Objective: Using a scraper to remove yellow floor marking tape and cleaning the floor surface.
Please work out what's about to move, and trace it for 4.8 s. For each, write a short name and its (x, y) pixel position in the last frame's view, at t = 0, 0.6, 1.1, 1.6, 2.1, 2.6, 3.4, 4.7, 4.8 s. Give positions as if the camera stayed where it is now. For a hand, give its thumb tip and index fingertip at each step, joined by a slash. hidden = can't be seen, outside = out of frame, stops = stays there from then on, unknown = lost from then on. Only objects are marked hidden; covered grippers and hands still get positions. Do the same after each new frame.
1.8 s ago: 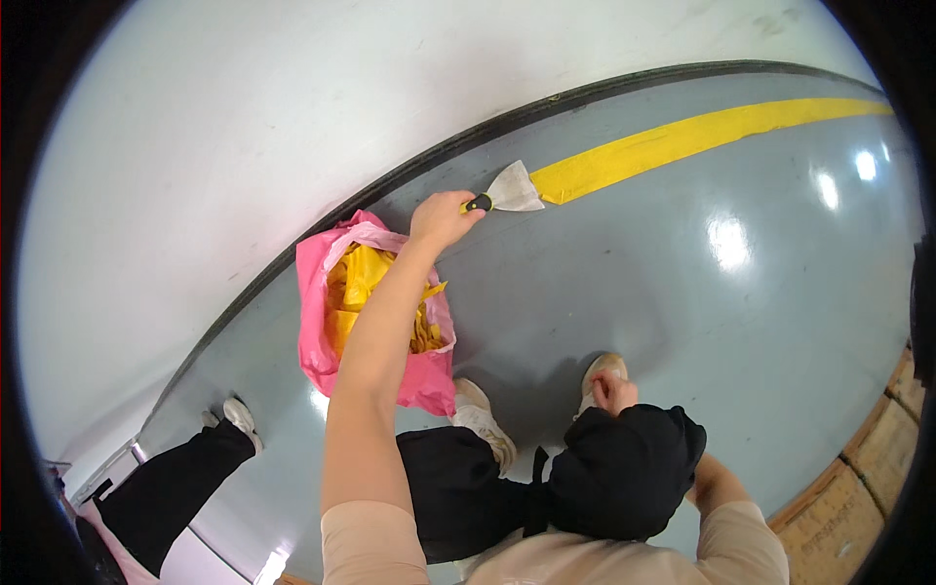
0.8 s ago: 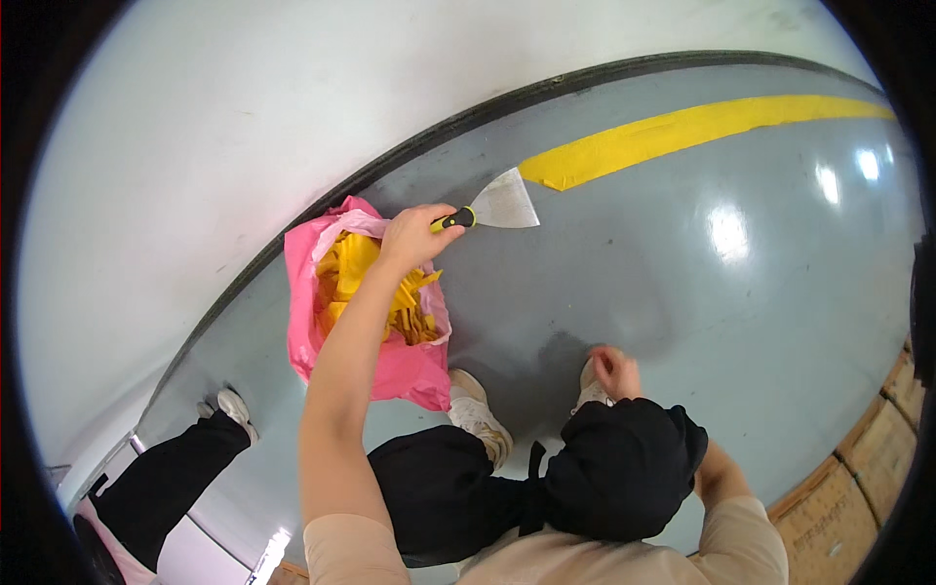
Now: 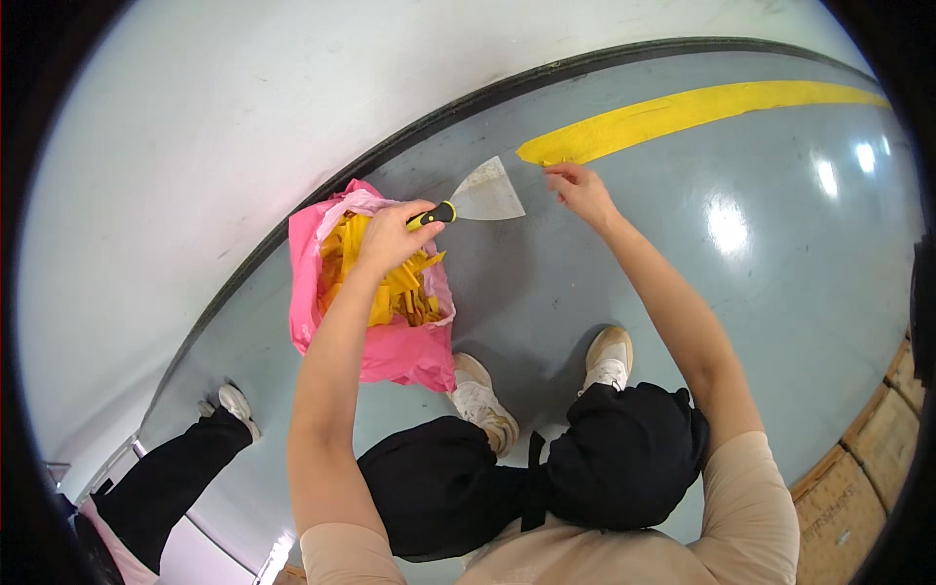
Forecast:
metal scraper with black and yellow handle: (471, 200) (479, 203) (497, 178) (499, 193) (490, 195) (507, 172) (514, 187) (518, 214) (505, 236)
left hand: (437, 225)/(432, 209) (447, 226)/(440, 210) (474, 195)/(463, 187) (475, 209)/(464, 202) (476, 211)/(463, 203) (482, 196)/(469, 194) (489, 204)/(478, 194) (501, 245)/(489, 248) (500, 262)/(497, 266)
right hand: (547, 176)/(545, 176) (544, 168)/(543, 165) (594, 340)/(593, 336) (589, 354)/(588, 352) (590, 352)/(588, 349) (587, 352)/(586, 350) (590, 353)/(588, 350) (582, 338)/(579, 335) (553, 315)/(550, 311)

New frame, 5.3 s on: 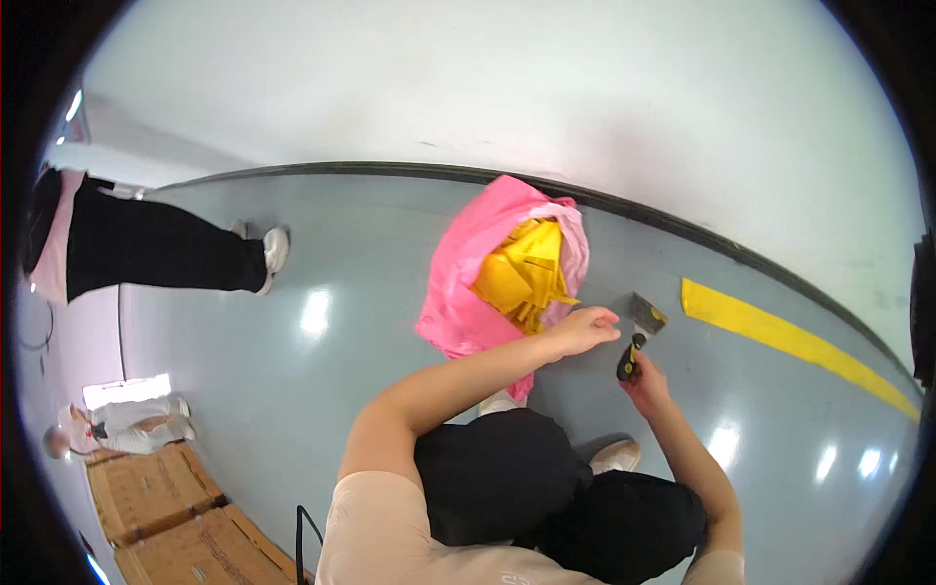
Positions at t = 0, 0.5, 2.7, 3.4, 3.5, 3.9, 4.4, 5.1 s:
spray bottle with red trigger: hidden hidden (733, 461) (733, 461) (733, 461) (733, 461) (723, 460) (696, 424)
left hand: (614, 330)/(613, 320) (460, 296)/(456, 279) (639, 344)/(630, 339) (620, 352)/(620, 343) stops
right hand: (637, 351)/(628, 353) (648, 347)/(640, 351) (668, 461)/(666, 455) (700, 496)/(705, 493) (706, 500)/(712, 498) (737, 473)/(761, 468) (756, 449)/(765, 439) (737, 390)/(733, 387)

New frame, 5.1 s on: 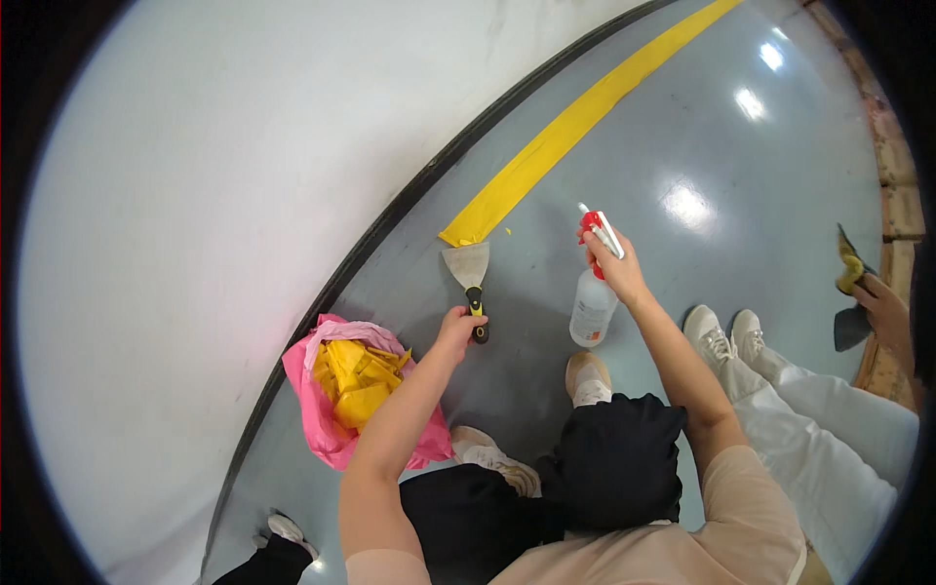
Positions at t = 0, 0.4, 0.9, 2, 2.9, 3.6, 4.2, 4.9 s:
spray bottle with red trigger: (595, 290) (621, 234) (614, 248) (604, 255) stops
gray and yellow cloth: (853, 290) (853, 290) (853, 290) (702, 179) (656, 232) (661, 229) (656, 237) (611, 294)
right hand: (585, 233)/(582, 230) (615, 168)/(612, 171) (625, 224)/(630, 199) (733, 245)/(757, 202) (703, 249)/(695, 226) (713, 247)/(696, 217) (707, 251)/(689, 225) (654, 284)/(631, 265)

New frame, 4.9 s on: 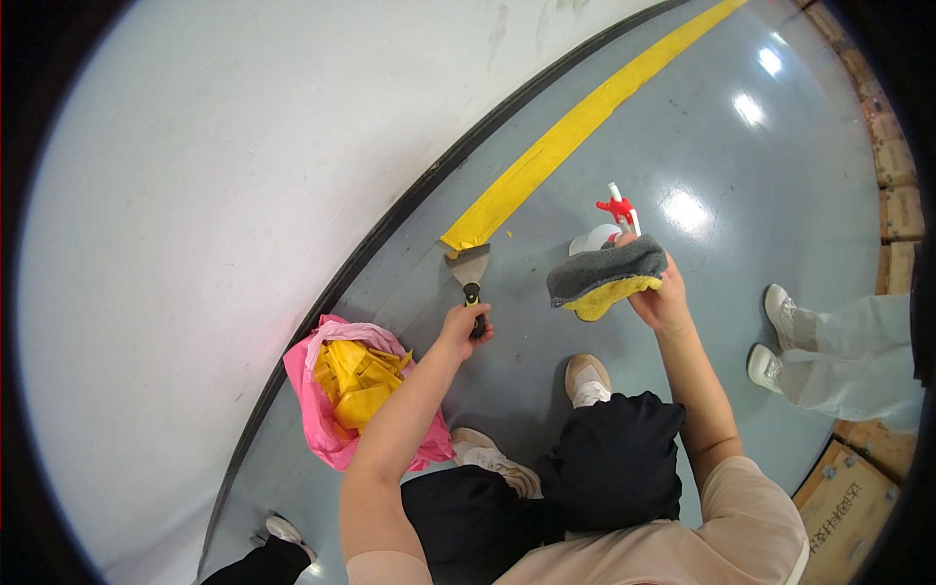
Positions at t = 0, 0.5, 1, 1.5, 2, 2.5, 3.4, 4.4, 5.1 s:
metal scraper with black and yellow handle: (471, 279) (470, 279) (470, 278) (475, 272) (470, 274) (470, 275) (460, 299) (464, 315) (464, 315)
spray bottle with red trigger: (600, 238) (600, 238) (600, 238) (600, 238) (600, 238) (600, 238) (596, 247) (577, 267) (561, 295)
gray and yellow cloth: (605, 278) (603, 284) (581, 304) (523, 311) (495, 330) (497, 335) (449, 364) (464, 383) (464, 387)
left hand: (489, 304)/(483, 309) (489, 304)/(482, 310) (484, 301)/(482, 308) (482, 289)/(491, 294) (478, 287)/(490, 291) (475, 292)/(483, 297) (455, 324)/(458, 339) (465, 344)/(469, 353) (466, 346)/(470, 354)
right hand: (647, 264)/(624, 248) (647, 273)/(620, 254) (617, 291)/(597, 276) (534, 315)/(528, 300) (497, 318)/(499, 299) (525, 333)/(520, 313) (602, 237)/(614, 199) (590, 236)/(590, 213) (540, 257)/(540, 246)

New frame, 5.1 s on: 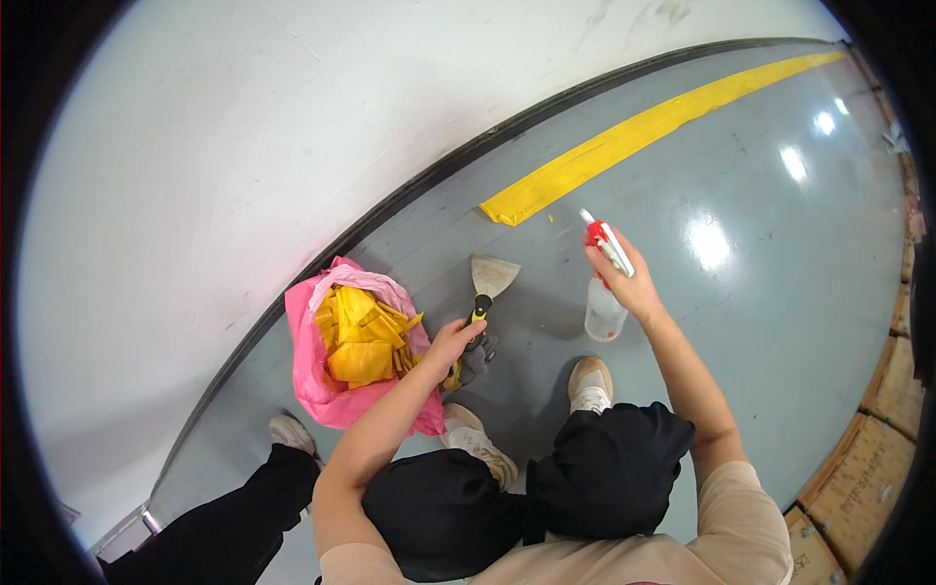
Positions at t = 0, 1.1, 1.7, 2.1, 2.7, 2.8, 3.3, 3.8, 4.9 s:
metal scraper with black and yellow handle: (487, 290) (487, 287) (512, 290) (560, 295) (528, 289) (528, 259) (517, 272) (520, 293) (513, 254)
spray bottle with red trigger: (607, 292) (677, 195) (684, 185) stops
gray and yellow cloth: (469, 363) (468, 360) (497, 371) (512, 388) (505, 359) (508, 341) (501, 357) (513, 381) (491, 411)
left hand: (483, 322)/(483, 331) (480, 320)/(480, 328) (508, 323)/(507, 330) (546, 364)/(537, 363) (529, 308)/(525, 322) (524, 284)/(527, 304) (525, 285)/(526, 310) (523, 311)/(529, 321) (530, 383)/(521, 390)
right hand: (590, 250)/(590, 240) (683, 146)/(682, 141) (662, 247)/(670, 243) (563, 324)/(560, 332) (530, 301)/(530, 316) (522, 283)/(522, 296) (514, 279)/(510, 293) (510, 306)/(509, 319) (506, 264)/(503, 276)

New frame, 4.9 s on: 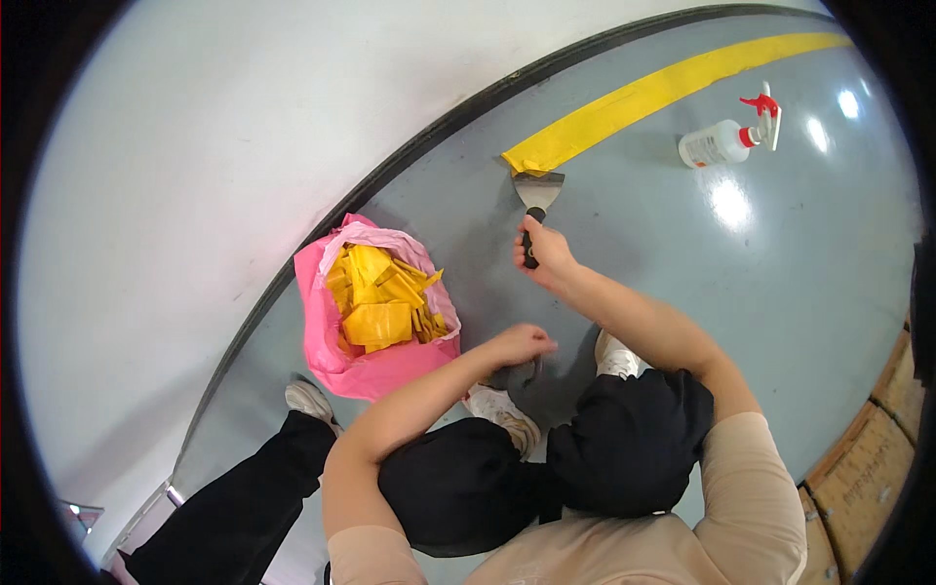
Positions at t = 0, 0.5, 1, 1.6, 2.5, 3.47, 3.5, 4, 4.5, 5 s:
metal scraper with black and yellow handle: (537, 206) (515, 214) (494, 223) (502, 188) (531, 189) (516, 192) (528, 178) (534, 172) (569, 190) (589, 178)
pink plastic bag of yellow tape scraps: (376, 307) (376, 307) (376, 307) (376, 307) (376, 307) (376, 307) (376, 307) (371, 313) (377, 298) (385, 291)
gray and yellow cloth: (513, 374) (500, 320) (490, 332) (502, 335) (509, 338) (504, 343) (505, 342) (365, 350) (327, 330) (360, 305)
left hand: (555, 344)/(545, 351) (480, 261)/(500, 266) (462, 275)/(490, 290) (482, 280)/(502, 300) (494, 284)/(511, 305) (493, 289)/(507, 310) (495, 289)/(508, 309) (417, 349)/(412, 347) (397, 295)/(387, 295) (442, 287)/(428, 267)
right hand: (529, 216)/(526, 229) (506, 221)/(497, 232) (488, 226)/(482, 238) (477, 195)/(465, 209) (507, 200)/(499, 212) (508, 190)/(499, 202) (510, 187)/(501, 199) (517, 183)/(509, 197) (565, 200)/(557, 213) (594, 192)/(592, 201)

